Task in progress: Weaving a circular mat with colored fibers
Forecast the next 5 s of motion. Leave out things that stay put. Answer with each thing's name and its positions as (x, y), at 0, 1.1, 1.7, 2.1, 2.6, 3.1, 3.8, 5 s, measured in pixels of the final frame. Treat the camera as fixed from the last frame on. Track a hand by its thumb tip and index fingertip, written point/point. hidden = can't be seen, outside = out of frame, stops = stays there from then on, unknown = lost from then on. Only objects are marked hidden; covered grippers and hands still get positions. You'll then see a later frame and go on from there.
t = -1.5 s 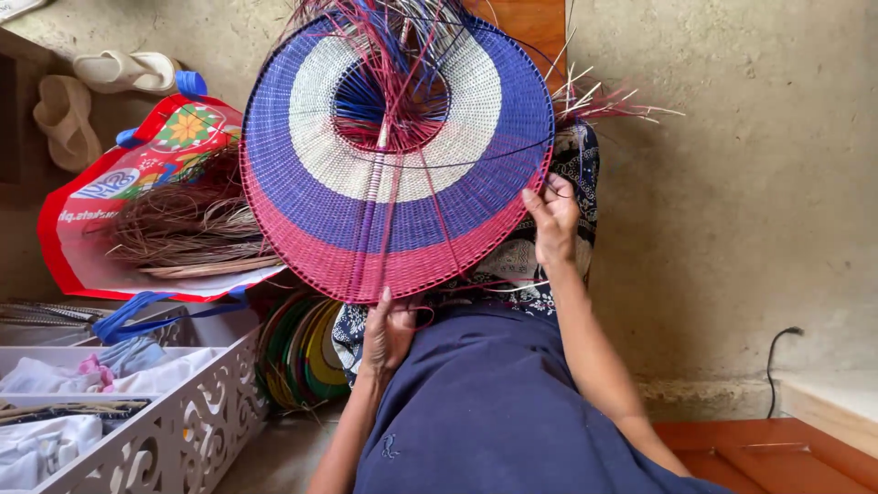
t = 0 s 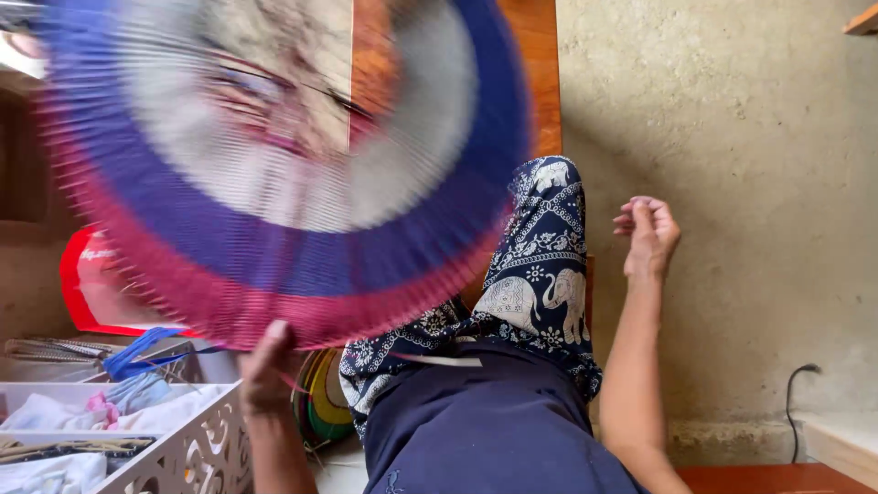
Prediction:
round woven mat with red, blue and cream bands: (288, 151) (450, 209) (459, 206) (457, 205) (452, 205) (445, 213) stops
left hand: (279, 330)/(269, 308) (545, 222)/(514, 163) (488, 150)/(490, 152) (368, 92)/(373, 97) (232, 54)/(164, 60) (526, 221)/(514, 219) (522, 207)/(520, 190) (509, 245)/(503, 240)
right hand: (636, 204)/(636, 199) (491, 291)/(494, 290) (495, 294)/(496, 292) (497, 295)/(497, 293) (505, 295)/(502, 292) (577, 267)/(608, 247) (594, 258)/(603, 238) (518, 240)/(512, 233)

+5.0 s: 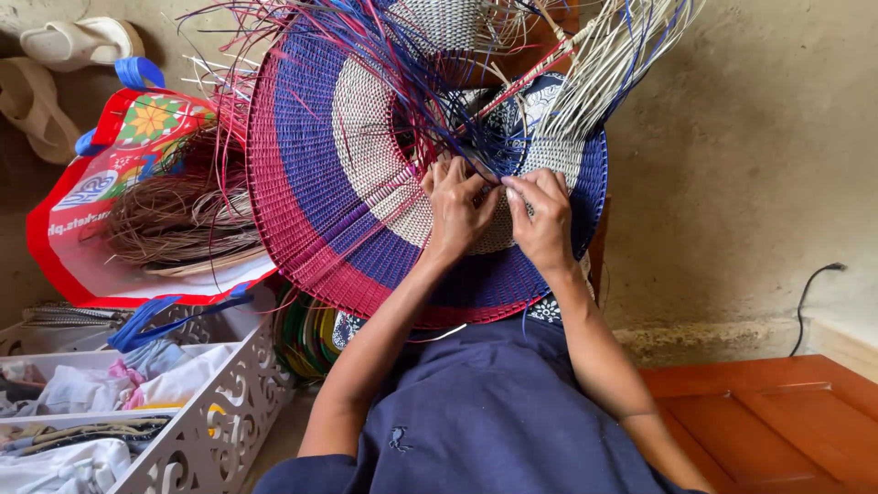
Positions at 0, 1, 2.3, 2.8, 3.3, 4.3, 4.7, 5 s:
round woven mat with red, blue and cream bands: (425, 158) (413, 158) (411, 166) (425, 164) (423, 157) (441, 122) (407, 93) (420, 81)
thin blue fiber strand: (505, 182) (549, 260) (517, 229) (517, 239) (528, 234) (583, 240) (599, 229) (610, 230)
left hand: (499, 191)/(493, 186) (497, 188)/(483, 190) (453, 139)/(445, 144) (204, 5)/(209, 8) (330, 88)/(333, 85) (543, 248)/(561, 206) (531, 193)/(554, 166) (544, 189)/(568, 167)
right hand: (509, 188)/(501, 181) (578, 312)/(577, 313) (521, 241)/(515, 250) (521, 252)/(520, 256) (533, 244)/(525, 242) (600, 265)/(598, 265) (632, 274)/(632, 277) (645, 276)/(645, 280)

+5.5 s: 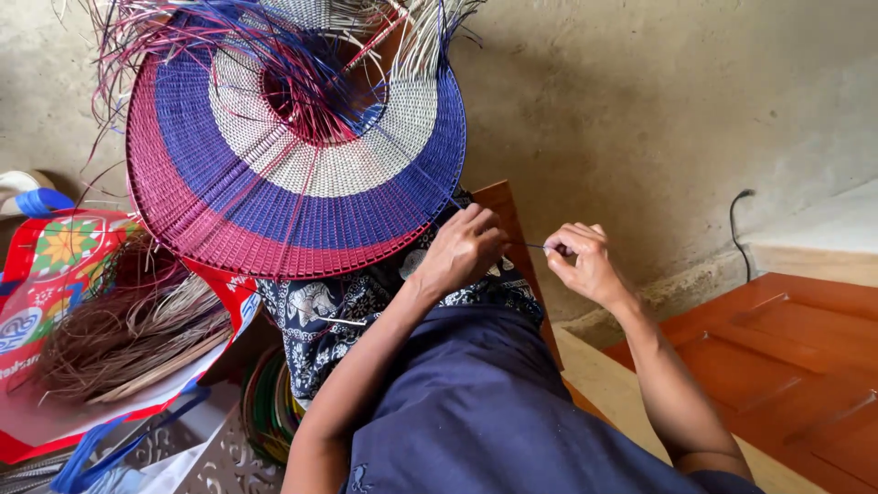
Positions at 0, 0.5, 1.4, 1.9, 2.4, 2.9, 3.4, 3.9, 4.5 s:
thin blue fiber strand: (528, 246) (511, 253) (497, 231) (490, 232) (482, 232) (468, 227) (464, 226) (461, 224) (458, 214)
left hand: (505, 241)/(499, 239) (514, 253)/(506, 251) (485, 242)/(483, 243) (484, 245)/(484, 245) (478, 243)/(473, 244) (473, 235)/(471, 234) (468, 229)/(463, 223) (466, 228)/(467, 227) (436, 227)/(439, 203)
right hand: (545, 251)/(549, 252) (538, 256)/(544, 257) (514, 235)/(511, 237) (491, 234)/(488, 236) (498, 231)/(486, 223) (470, 244)/(467, 227) (464, 236)/(461, 235) (466, 237)/(462, 232) (466, 218)/(465, 214)

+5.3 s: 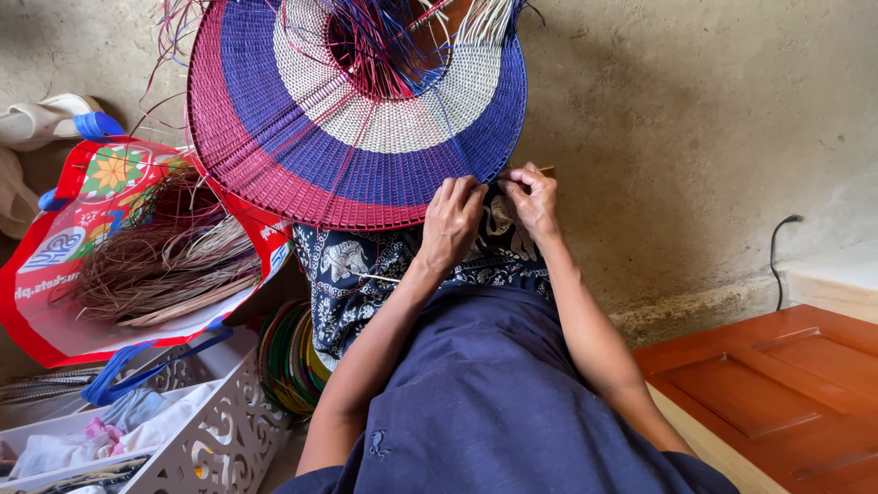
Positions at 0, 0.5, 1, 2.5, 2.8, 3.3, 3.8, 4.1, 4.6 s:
round woven mat with red, blue and cream bands: (357, 85) (350, 84) (357, 80) (343, 83) (344, 95) (347, 98) stops
thin blue fiber strand: (494, 180) (487, 180) (484, 178) (482, 178) (475, 192) (470, 199) (494, 201) (482, 201) (472, 190)
left hand: (480, 194)/(486, 190) (478, 191)/(485, 188) (468, 183)/(473, 179) (469, 189)/(477, 177) (466, 204)/(472, 197) (467, 203)/(469, 199) (473, 198)/(477, 188) (471, 200)/(478, 189) (470, 199)/(474, 196)
right hand: (501, 184)/(500, 181) (490, 180)/(492, 179) (486, 179)/(485, 176) (497, 166)/(500, 171) (493, 173)/(498, 176) (483, 184)/(489, 188) (507, 214)/(507, 210) (489, 205)/(487, 205) (481, 188)/(474, 192)

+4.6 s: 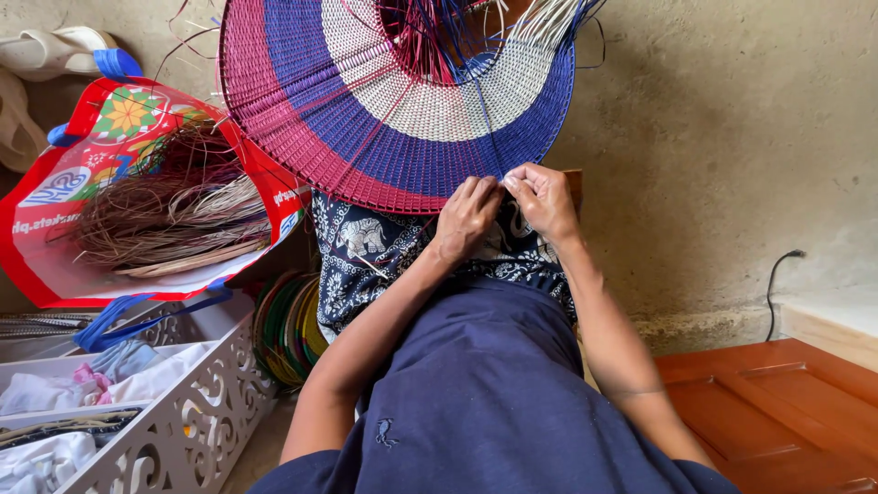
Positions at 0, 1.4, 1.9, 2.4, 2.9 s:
thin blue fiber strand: (502, 181) (515, 176) (516, 196) (522, 198) (515, 198)
left hand: (501, 190)/(504, 187) (506, 176)/(512, 171) (512, 191)/(512, 184) (525, 201)/(522, 198) (498, 186)/(509, 176)
right hand: (510, 180)/(502, 184) (521, 183)/(518, 178) (521, 199)/(522, 191) stops

